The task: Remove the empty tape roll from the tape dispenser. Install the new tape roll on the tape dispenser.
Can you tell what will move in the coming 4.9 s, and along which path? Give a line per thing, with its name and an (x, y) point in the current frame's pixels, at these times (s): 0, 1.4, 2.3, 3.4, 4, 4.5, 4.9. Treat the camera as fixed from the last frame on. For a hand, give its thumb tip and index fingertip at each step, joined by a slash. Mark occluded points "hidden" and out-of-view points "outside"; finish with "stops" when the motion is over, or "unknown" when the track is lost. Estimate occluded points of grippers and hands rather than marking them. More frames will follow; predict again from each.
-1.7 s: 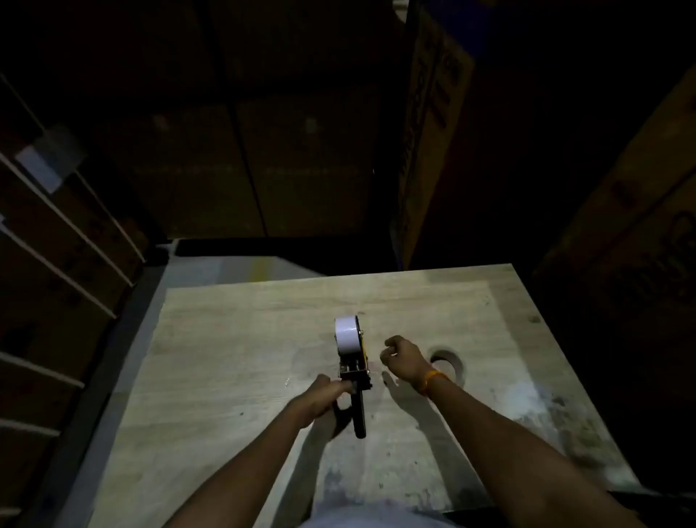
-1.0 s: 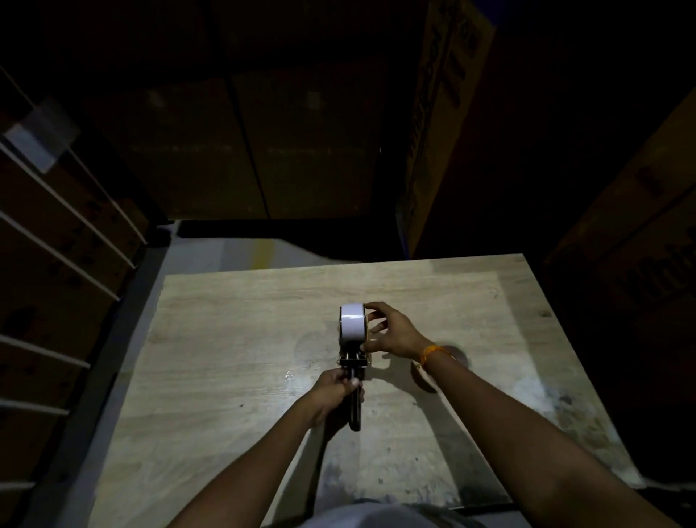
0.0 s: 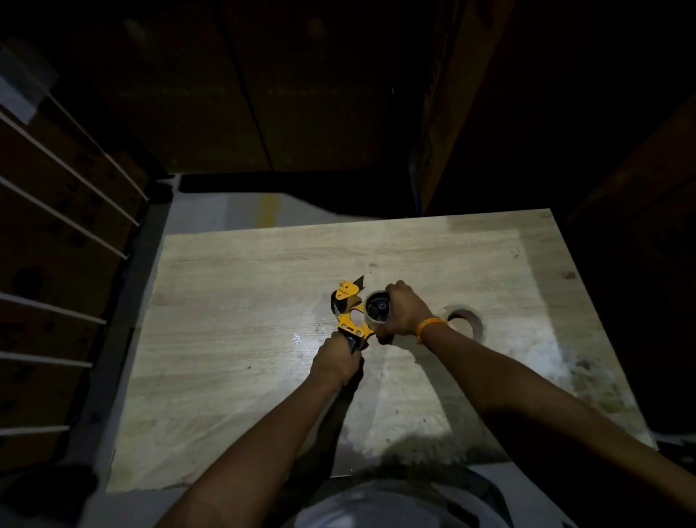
yellow and black tape dispenser: (352, 322) (355, 319) (360, 320) (364, 325) stops
empty cardboard tape core: (380, 307) (378, 301) (379, 287) (445, 278) stops
full clear tape roll: (461, 326) (461, 326) (461, 326) (466, 329) (408, 309) (395, 314) (391, 315)
left hand: (360, 350)/(343, 344) (359, 345)/(346, 336) (364, 345)/(350, 337) (373, 354)/(345, 345) (367, 376)/(350, 372) (362, 383)/(342, 380) (361, 383)/(342, 378)
right hand: (372, 334)/(387, 301) (372, 323)/(380, 299) (376, 297)/(379, 271) (468, 333)/(489, 333) (416, 298)/(434, 312) (386, 316)/(411, 303) (383, 326)/(398, 304)

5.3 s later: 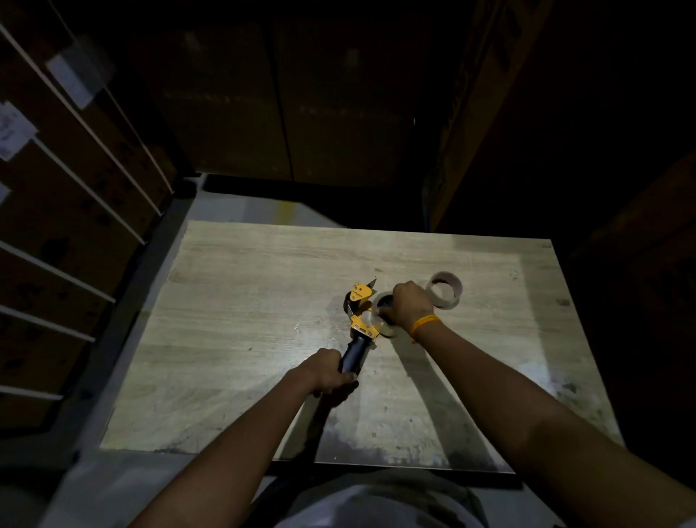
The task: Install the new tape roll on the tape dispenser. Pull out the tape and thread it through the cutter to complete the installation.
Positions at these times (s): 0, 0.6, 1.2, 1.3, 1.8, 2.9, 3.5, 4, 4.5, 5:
yellow and black tape dispenser: (363, 324) (363, 324) (363, 325) (363, 324) (357, 324) (364, 324) (370, 327) (372, 327) (372, 325) (384, 322)
left hand: (356, 378)/(338, 371) (356, 377)/(337, 372) (355, 377)/(336, 377) (356, 378)/(336, 377) (354, 378)/(339, 374) (356, 315)/(346, 315) (368, 312)/(360, 311) (364, 309)/(360, 313) (359, 310)/(355, 312) (362, 307)/(356, 304)
right hand: (379, 310)/(402, 302) (386, 317)/(401, 294) (388, 324)/(400, 295) (385, 316)/(401, 293) (354, 332)/(353, 317) (380, 333)/(398, 283) (351, 353)/(381, 363) (352, 355)/(348, 346) (361, 353)/(360, 350) (361, 351)/(366, 356)

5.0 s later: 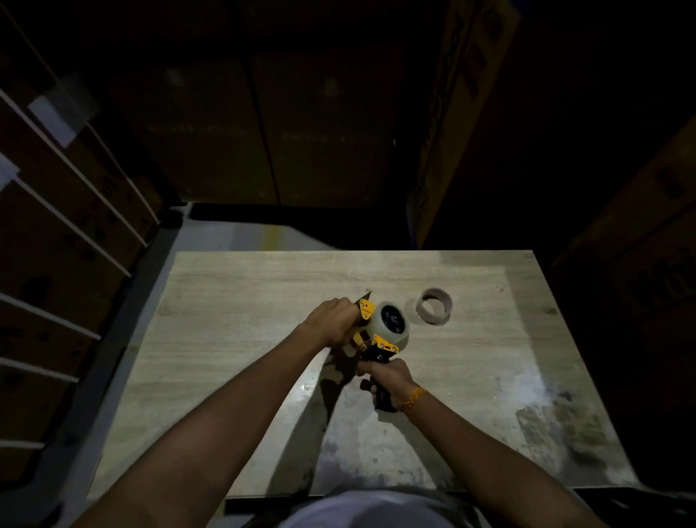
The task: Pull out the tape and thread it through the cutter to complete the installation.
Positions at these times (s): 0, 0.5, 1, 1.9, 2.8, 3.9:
yellow and black tape dispenser: (377, 343) (367, 347) (366, 337) (360, 324) (363, 324) (376, 315)
full clear tape roll: (388, 324) (365, 336) (362, 327) (359, 314) (361, 315) (381, 305)
left hand: (355, 330)/(348, 327) (348, 303)/(340, 302) (349, 275)/(346, 275) (344, 257)/(351, 258) (344, 252)/(352, 254) (319, 321)/(318, 329)
right hand: (356, 375)/(362, 379) (355, 383)/(364, 383) (351, 378)/(357, 373) (351, 347)/(366, 364) (361, 329)/(374, 368) (365, 338)/(370, 340)

